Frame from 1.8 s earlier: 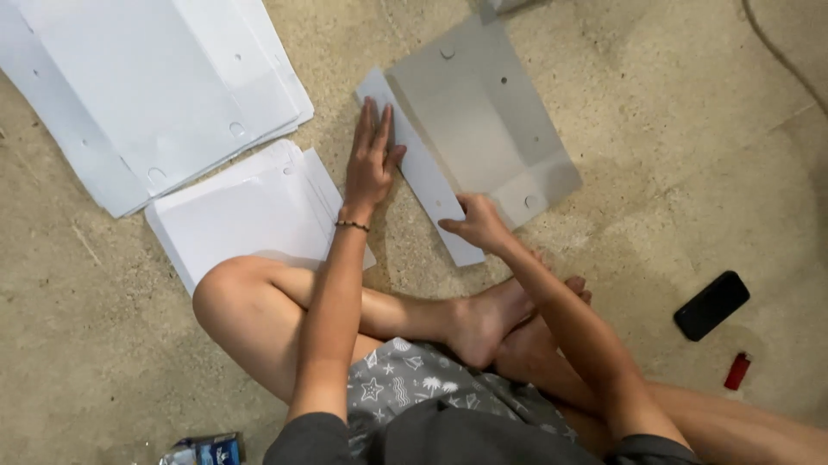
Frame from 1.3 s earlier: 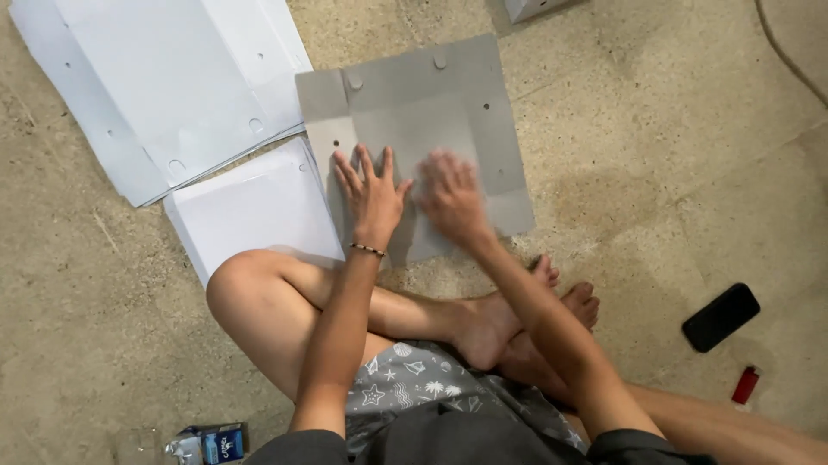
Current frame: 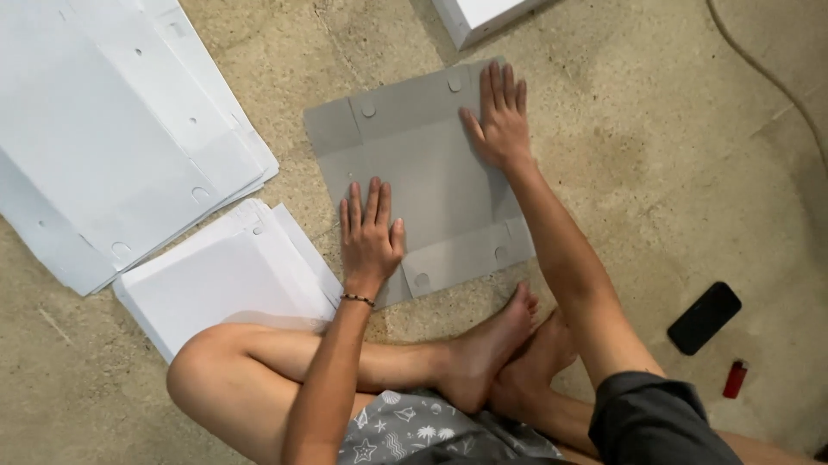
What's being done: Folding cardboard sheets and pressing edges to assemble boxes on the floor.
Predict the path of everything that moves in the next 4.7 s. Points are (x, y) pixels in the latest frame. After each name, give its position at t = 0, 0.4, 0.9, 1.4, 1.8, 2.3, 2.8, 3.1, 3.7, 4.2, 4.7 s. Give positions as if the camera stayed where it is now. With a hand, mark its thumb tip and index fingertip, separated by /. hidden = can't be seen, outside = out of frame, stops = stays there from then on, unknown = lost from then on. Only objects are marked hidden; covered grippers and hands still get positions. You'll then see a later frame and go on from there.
grey and white cardboard box blank: (420, 181) (421, 174) (421, 177) (423, 181) (437, 188) (435, 191) (435, 194) (440, 195) stops
left hand: (401, 222)/(388, 185) (399, 222)/(389, 184) (401, 223)/(390, 186) (402, 226)/(391, 188) (407, 230)/(401, 192) (408, 231)/(401, 193) (409, 230)/(402, 192) (408, 231)/(398, 193) (384, 141)/(347, 112) (426, 288)/(385, 257) (392, 134)/(349, 106)
right hand: (459, 110)/(483, 70) (487, 202)/(501, 159) (483, 186)/(500, 145) (460, 115)/(480, 74) (485, 207)/(502, 168) (481, 178)/(501, 142) (475, 128)/(502, 94) (491, 217)/(510, 180) stops

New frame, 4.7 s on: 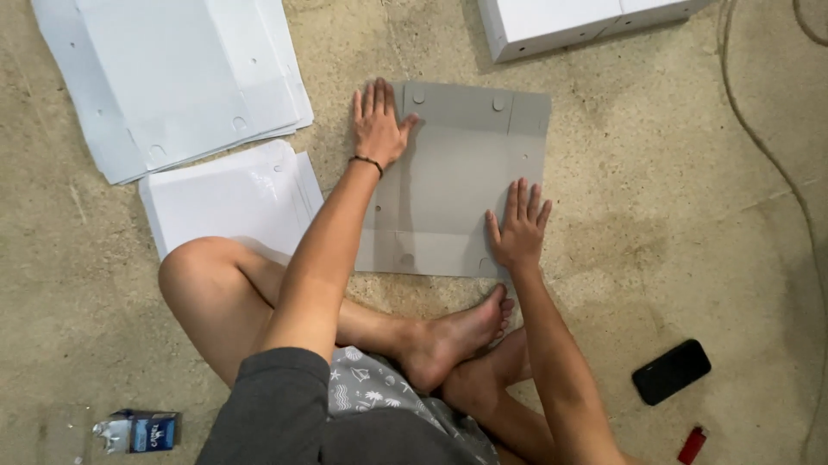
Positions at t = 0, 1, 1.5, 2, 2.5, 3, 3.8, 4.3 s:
left hand: (419, 116)/(389, 84) (423, 104)/(396, 77) (409, 254)/(380, 221) (416, 123)/(391, 91) (410, 275)/(381, 236) (426, 149)/(398, 109) (405, 222)/(391, 182) (408, 222)/(392, 181)
right hand: (487, 213)/(514, 183) (492, 211)/(519, 182) (492, 210)/(519, 181) (490, 213)/(518, 185) (490, 212)/(517, 184) (489, 214)/(516, 185) (427, 178)/(447, 145) (400, 170)/(417, 131)

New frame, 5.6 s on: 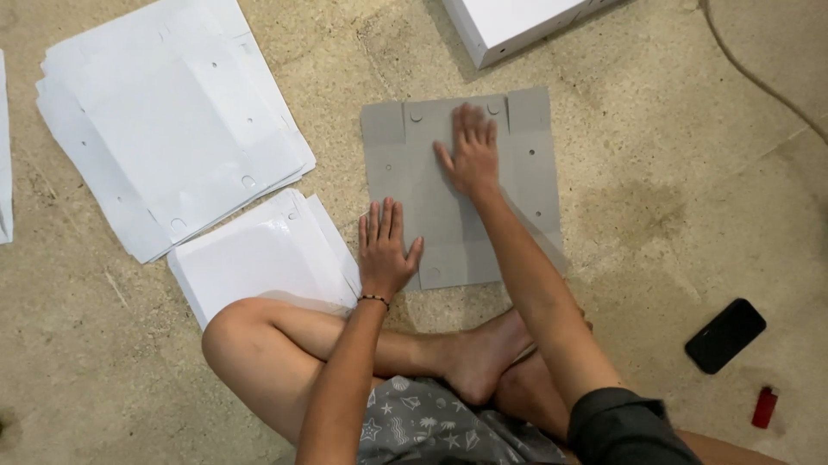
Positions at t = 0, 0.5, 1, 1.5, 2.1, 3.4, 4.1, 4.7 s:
left hand: (422, 239)/(399, 204) (422, 239)/(399, 204) (423, 240)/(400, 203) (424, 240)/(400, 204) (424, 238)/(400, 204) (422, 240)/(387, 204) (393, 238)/(365, 203) (424, 249)/(406, 208)
right hand: (434, 144)/(455, 109) (428, 215)/(431, 178) (416, 156)/(433, 118) (417, 173)/(427, 134) (427, 237)/(444, 197) (539, 203)/(557, 194) (533, 225)/(538, 198) (504, 228)/(506, 201)

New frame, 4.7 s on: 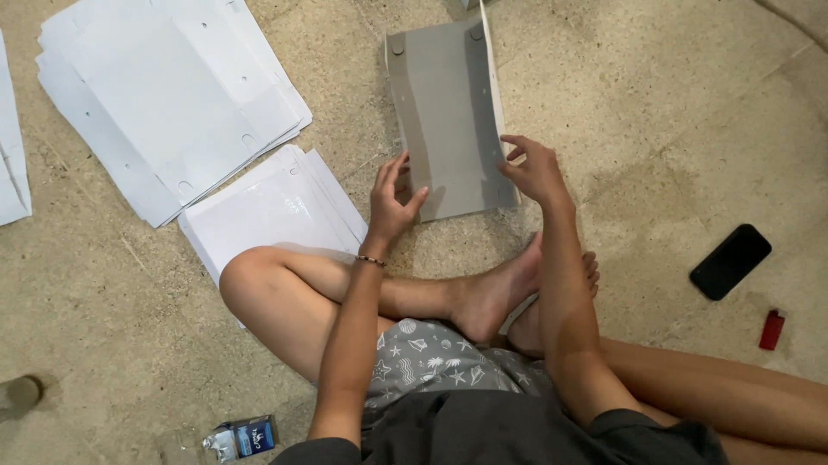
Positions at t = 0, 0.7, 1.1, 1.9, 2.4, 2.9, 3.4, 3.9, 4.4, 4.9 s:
left hand: (427, 191)/(406, 151) (491, 199)/(453, 164) (495, 193)/(453, 158) stops
right hand: (504, 165)/(505, 139) (485, 170)/(481, 147) (491, 191)/(507, 156) (465, 68)/(486, 33) (469, 84)/(486, 56) (488, 189)/(506, 159) (471, 93)/(490, 62) (476, 121)/(495, 90) (481, 151)/(503, 121) (470, 63)/(495, 32)

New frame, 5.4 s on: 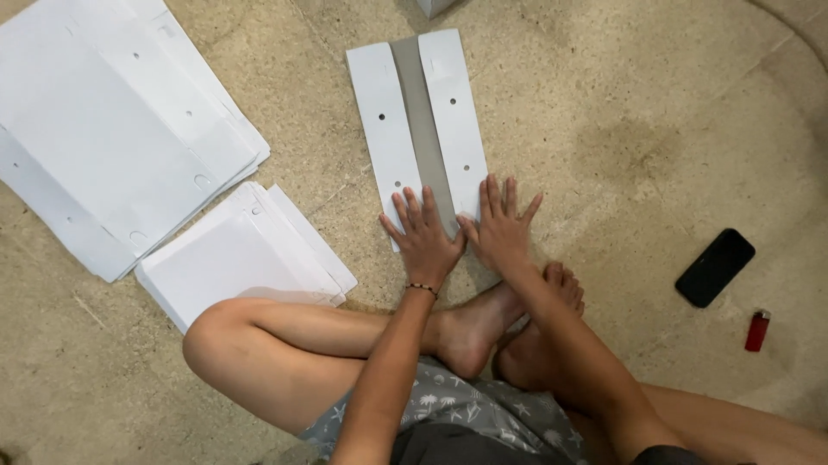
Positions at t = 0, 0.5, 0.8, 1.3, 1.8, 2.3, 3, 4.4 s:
left hand: (466, 220)/(427, 187) (475, 222)/(428, 187) (472, 220)/(426, 185) (473, 223)/(427, 189) (460, 228)/(421, 198) (419, 234)/(398, 203) (403, 78)/(376, 46) (417, 72)/(379, 42)
right hand: (458, 217)/(483, 183) (430, 67)/(458, 35) (441, 108)/(467, 70) (443, 137)/(470, 105) (430, 184)/(433, 152) (415, 224)/(404, 192) (413, 219)/(406, 185) (413, 218)/(406, 185)

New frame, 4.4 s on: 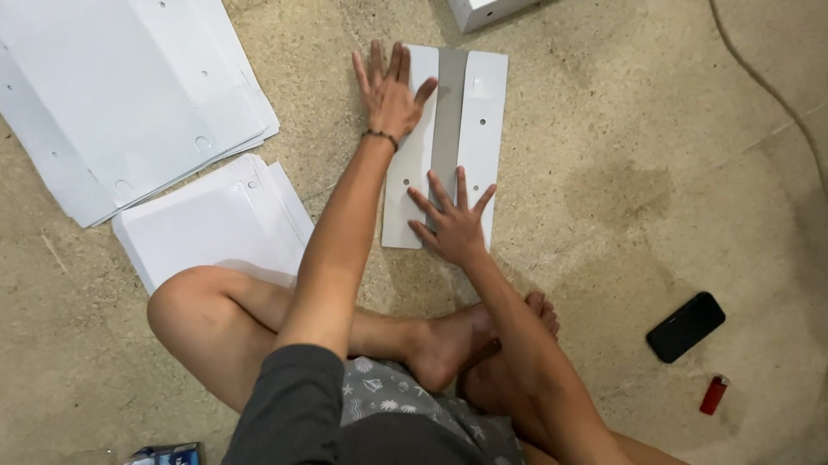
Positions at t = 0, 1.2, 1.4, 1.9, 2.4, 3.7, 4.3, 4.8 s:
grey and white cardboard box blank: (446, 147) (445, 147) (444, 146) (454, 142) (447, 144) (442, 152) (452, 138) (439, 177)
left hand: (439, 81)/(406, 44) (433, 105)/(404, 69) (426, 217)/(397, 184) (429, 205)/(402, 168) (437, 111)/(403, 71) (418, 222)/(393, 184) (368, 224)/(360, 208) (413, 224)/(405, 158)
right hand: (408, 222)/(408, 189) (408, 223)/(407, 189) (413, 222)/(407, 189) (414, 217)/(411, 184) (407, 220)/(409, 186) (409, 225)/(407, 191) (478, 209)/(495, 186) (411, 276)/(403, 289)

